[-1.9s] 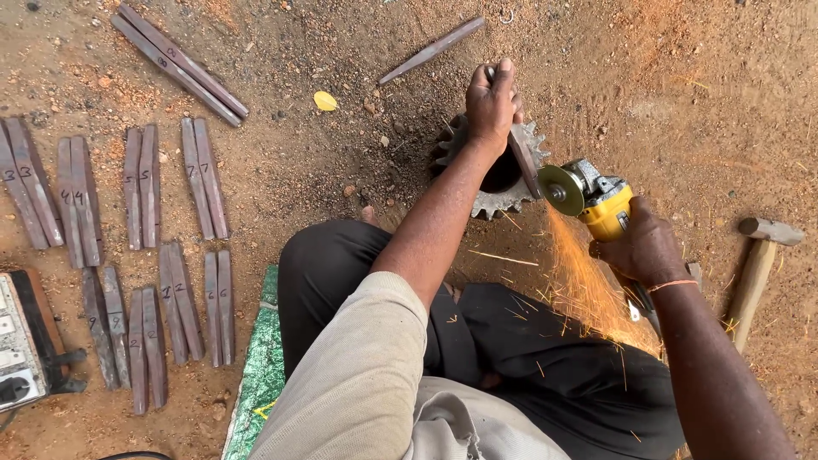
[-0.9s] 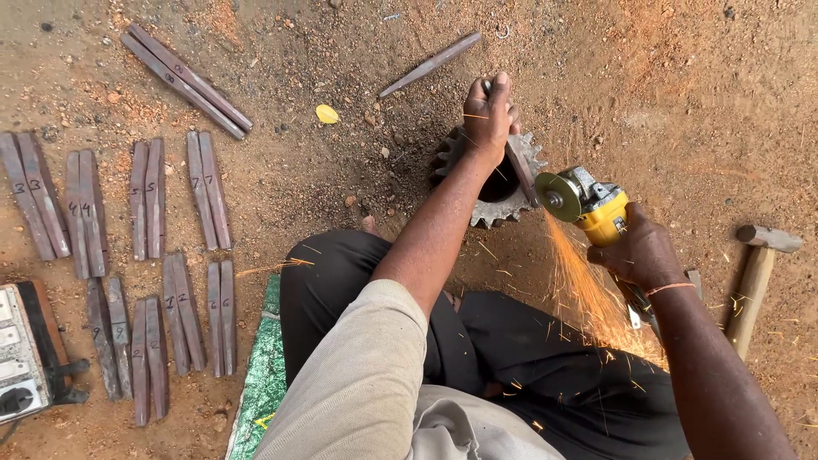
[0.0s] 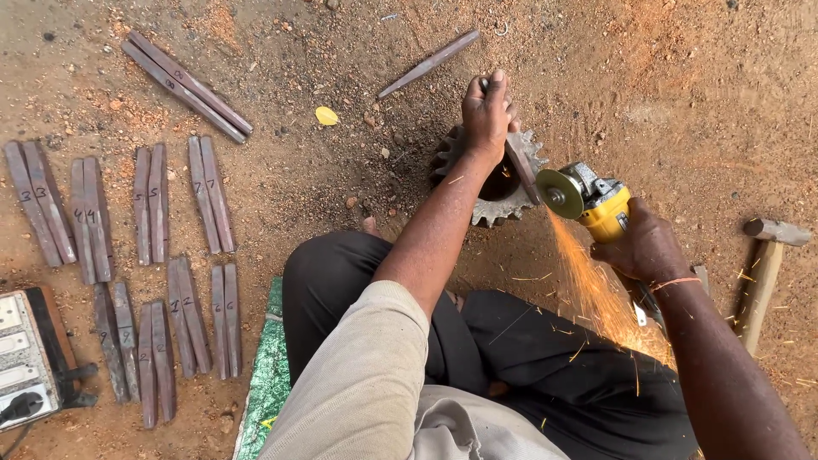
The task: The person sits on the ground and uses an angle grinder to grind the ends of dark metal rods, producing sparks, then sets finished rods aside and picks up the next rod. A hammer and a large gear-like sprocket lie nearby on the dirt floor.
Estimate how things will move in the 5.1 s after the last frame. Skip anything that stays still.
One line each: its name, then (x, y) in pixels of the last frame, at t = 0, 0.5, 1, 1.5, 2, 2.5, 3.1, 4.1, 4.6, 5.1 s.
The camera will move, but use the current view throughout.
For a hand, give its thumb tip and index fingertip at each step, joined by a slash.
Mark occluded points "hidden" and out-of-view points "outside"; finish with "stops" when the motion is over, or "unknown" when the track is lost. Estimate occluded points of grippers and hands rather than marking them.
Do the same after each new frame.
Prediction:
yellow angle grinder: (605, 216) (607, 217) (608, 222) (608, 220) (607, 222) (606, 221) (605, 224) (600, 222) (600, 222) (669, 231)
dark tapered metal rod: (510, 143) (513, 143) (514, 148) (514, 147) (513, 148) (513, 146) (513, 149) (510, 147) (511, 145) (485, 130)
left hand: (500, 72)/(505, 83) (503, 71)/(507, 84) (506, 75)/(507, 88) (505, 75)/(506, 89) (505, 76)/(505, 91) (503, 74)/(505, 87) (504, 77)/(505, 90) (502, 76)/(503, 88) (502, 73)/(503, 86) (447, 68)/(459, 73)
right hand: (593, 256)/(622, 215) (595, 257)/(628, 216) (594, 259)/(626, 218) (595, 257)/(627, 219) (593, 260)/(625, 221) (592, 257)/(625, 219) (591, 259)/(624, 222) (587, 257)/(620, 220) (590, 253)/(617, 217) (635, 260)/(677, 224)

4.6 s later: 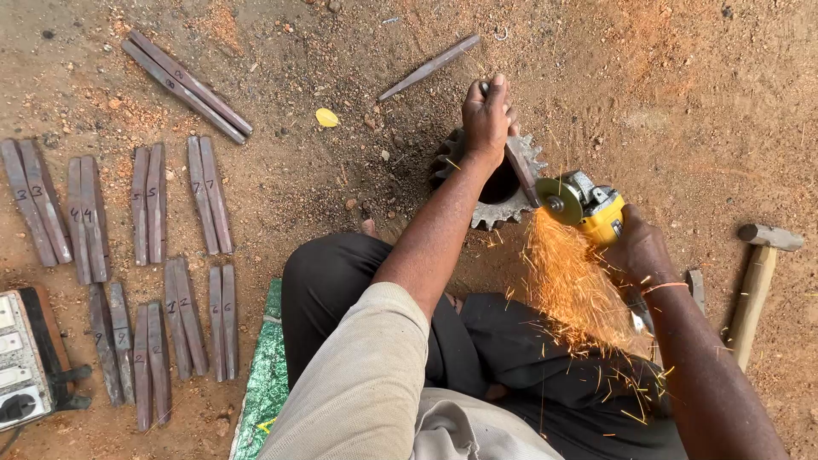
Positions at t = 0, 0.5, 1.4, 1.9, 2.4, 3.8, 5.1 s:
yellow angle grinder: (601, 224) (670, 232) (675, 219) (630, 224) (609, 226) (604, 232) (610, 232)
dark tapered metal rod: (510, 147) (484, 133) (469, 126) (499, 142) (500, 140) (503, 147) (507, 147)
left hand: (500, 76)/(501, 88) (445, 71)/(457, 77) (423, 58)/(438, 76) (467, 75)/(476, 96) (478, 64)/(484, 88) (484, 74)/(490, 93) (489, 75)/(493, 94)
right hand: (591, 254)/(618, 218) (636, 261)/(678, 224) (653, 255)/(694, 225) (615, 257)/(650, 221) (595, 257)/(626, 221) (588, 264)/(620, 226) (591, 261)/(622, 231)

